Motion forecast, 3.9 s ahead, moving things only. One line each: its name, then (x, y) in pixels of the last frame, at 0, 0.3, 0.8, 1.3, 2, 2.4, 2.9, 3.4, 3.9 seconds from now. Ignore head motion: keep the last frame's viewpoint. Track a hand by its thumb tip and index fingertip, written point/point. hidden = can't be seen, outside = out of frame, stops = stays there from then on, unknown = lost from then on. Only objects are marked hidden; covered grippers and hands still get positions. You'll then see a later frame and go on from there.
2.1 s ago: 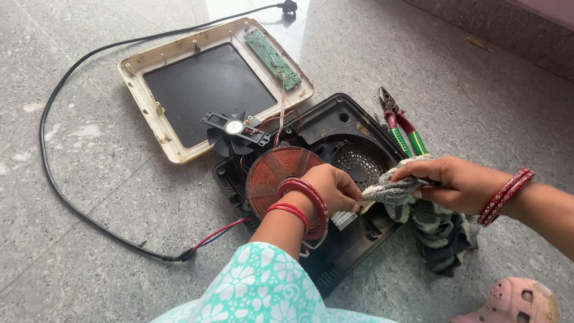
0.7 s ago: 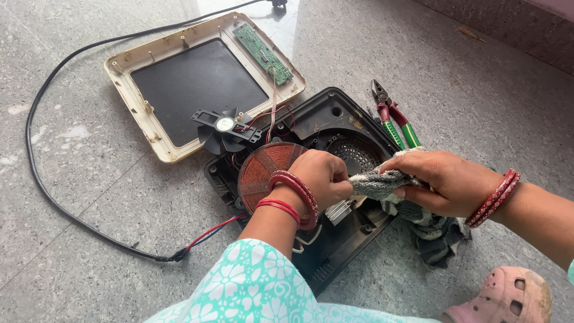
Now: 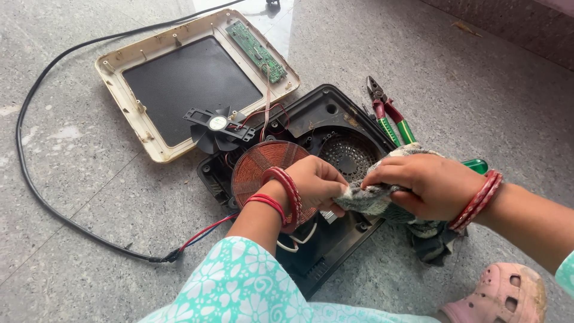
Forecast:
grey and cream striped cloth: (418, 215) (417, 217) (418, 176) (415, 237) (415, 230) (418, 238) stops
green-handled screwdriver: (468, 168) (469, 183) (451, 175) (436, 167) (387, 166) (389, 157) (389, 159) (394, 152) (396, 161)
left hand: (344, 191)/(347, 195) (358, 172)/(356, 174) (347, 167)/(344, 160) (317, 186)/(326, 172) (314, 194)/(324, 182) (318, 190)/(315, 182) (318, 194)/(314, 183) stops
right hand: (394, 200)/(361, 184) (390, 198)/(351, 168) (361, 199)/(351, 154) (371, 206)/(352, 199) (338, 211)/(346, 204) (347, 203)/(353, 197) (344, 206)/(349, 198) (354, 197)/(358, 191) (345, 204)/(349, 200)

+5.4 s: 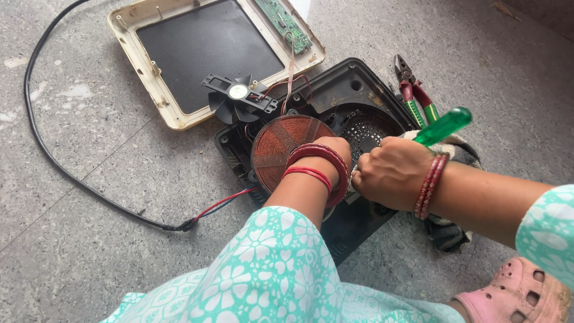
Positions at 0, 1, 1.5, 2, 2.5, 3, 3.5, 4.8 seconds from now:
grey and cream striped cloth: (445, 223) (449, 213) (442, 222) (449, 213) (445, 213) (456, 183) (449, 206) (449, 195)
green-handled screwdriver: (426, 137) (468, 128) (423, 139) (465, 127) (447, 129) (453, 131) (458, 132) (434, 107)
right hand: (370, 179)/(374, 174) (396, 164)/(401, 161) (363, 180)/(365, 174) (388, 165)/(379, 153) (388, 157)/(400, 157) (491, 159)/(472, 139) (391, 159)/(388, 156) (402, 160)/(393, 158)

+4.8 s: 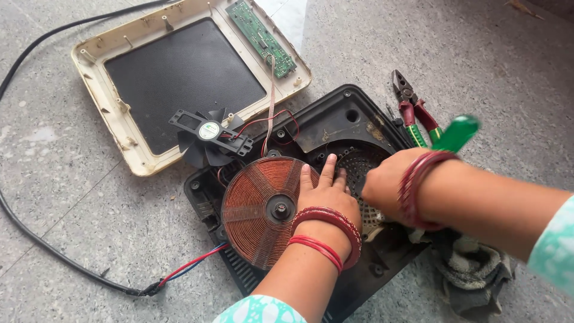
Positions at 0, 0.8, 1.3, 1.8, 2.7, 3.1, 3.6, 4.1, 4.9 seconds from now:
grey and cream striped cloth: (466, 256) (464, 254) (466, 255) (464, 243) (467, 260) (468, 258) (466, 256) (465, 255) (462, 261)
green-handled screwdriver: (444, 146) (456, 146) (459, 147) (473, 127) (483, 162) (484, 152) (494, 149) (488, 151) (483, 171)
left hand: (352, 210)/(347, 189) (352, 224)/(348, 201) (356, 228)/(350, 203) (359, 228)/(353, 205) (358, 226)/(354, 203) (357, 230)/(352, 203) (357, 226)/(353, 205) (355, 222)/(353, 202) (357, 221)/(353, 200)
right hand: (408, 209)/(397, 204) (415, 213)/(399, 214) (426, 204)/(416, 202) (429, 199)/(418, 201) (429, 214)/(419, 210) (421, 206)/(415, 201) (436, 202)/(427, 199) (429, 208)/(410, 207) (411, 215)/(387, 211)

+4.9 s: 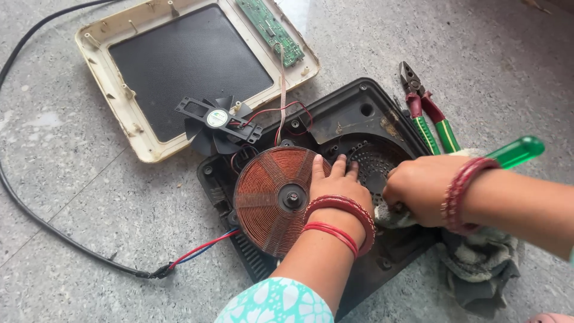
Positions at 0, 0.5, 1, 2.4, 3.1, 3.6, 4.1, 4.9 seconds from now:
grey and cream striped cloth: (474, 249) (474, 255) (474, 254) (468, 239) (472, 236) (469, 234) (469, 239) (467, 242)
green-handled screwdriver: (498, 160) (477, 159) (478, 156) (460, 142) (440, 135) (440, 136) (430, 138) (435, 146)
left hand: (367, 210)/(362, 189) (368, 214)/(361, 189) (367, 210)/(365, 190) (373, 215)/(368, 192) (364, 234)/(364, 196) (362, 232)/(361, 197) (372, 216)/(368, 192) (374, 210)/(369, 190)
right hand: (422, 204)/(397, 200) (414, 212)/(406, 210) (412, 211)/(404, 211) (409, 220)/(393, 221) (414, 202)/(404, 210) (413, 208)/(401, 211) (406, 207)/(385, 217) (403, 215)/(383, 222)

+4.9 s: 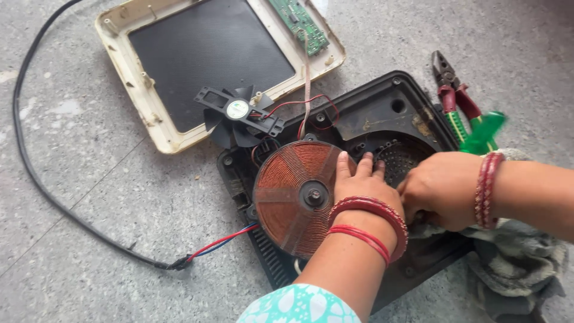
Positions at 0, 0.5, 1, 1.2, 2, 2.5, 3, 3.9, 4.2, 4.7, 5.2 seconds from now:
grey and cream striped cloth: (509, 249) (512, 248) (511, 251) (512, 256) (534, 232) (539, 215) (539, 209) (540, 218) (556, 199) (567, 188) outside
green-handled screwdriver: (475, 142) (513, 136) (518, 148) (539, 150) (568, 249) outside outside outside hidden hidden hidden
black induction cooktop base with copper coil: (347, 192) (347, 192) (347, 192) (347, 192) (347, 192) (348, 186) (349, 185) (358, 194) (367, 190) (376, 188) (376, 188)
left hand: (403, 210)/(396, 187) (398, 215)/(393, 193) (398, 211)/(392, 192) (397, 211)/(391, 194) (409, 220)/(413, 198) (396, 220)/(398, 215) (395, 222)/(398, 214) (390, 231)/(394, 219) (387, 226)/(393, 217) (409, 224)/(400, 212) (450, 215)/(476, 197)
right hand: (434, 216)/(411, 222) (458, 205)/(429, 209) (441, 207)/(414, 210) (451, 210)/(425, 214) (566, 219)/(545, 196) (459, 263)/(443, 242) (476, 250)/(460, 235) outside/(570, 168) outside outside outside

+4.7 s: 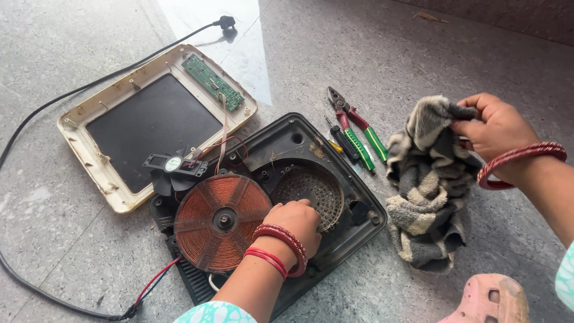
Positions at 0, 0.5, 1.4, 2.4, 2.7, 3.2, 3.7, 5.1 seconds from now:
grey and cream striped cloth: (430, 181) (438, 168) (474, 129) (397, 172) (378, 180) (378, 177) (323, 186) (357, 137)
black induction cooktop base with copper coil: (265, 219) (265, 219) (265, 219) (265, 219) (265, 219) (265, 219) (239, 214) (262, 193)
left hand: (315, 239)/(311, 230) (346, 223)/(364, 204) (350, 214)/(358, 214) (389, 148)/(394, 141) (361, 151)/(370, 148) (273, 184)/(262, 171) (257, 198)/(251, 182) (261, 164)/(234, 125)
right hand: (453, 125)/(451, 118) (497, 62)/(487, 75) outside/(568, 11) (391, 150)/(385, 111) (381, 177)/(377, 135) (391, 149)/(405, 104) (322, 184)/(312, 177) (357, 124)/(359, 90)

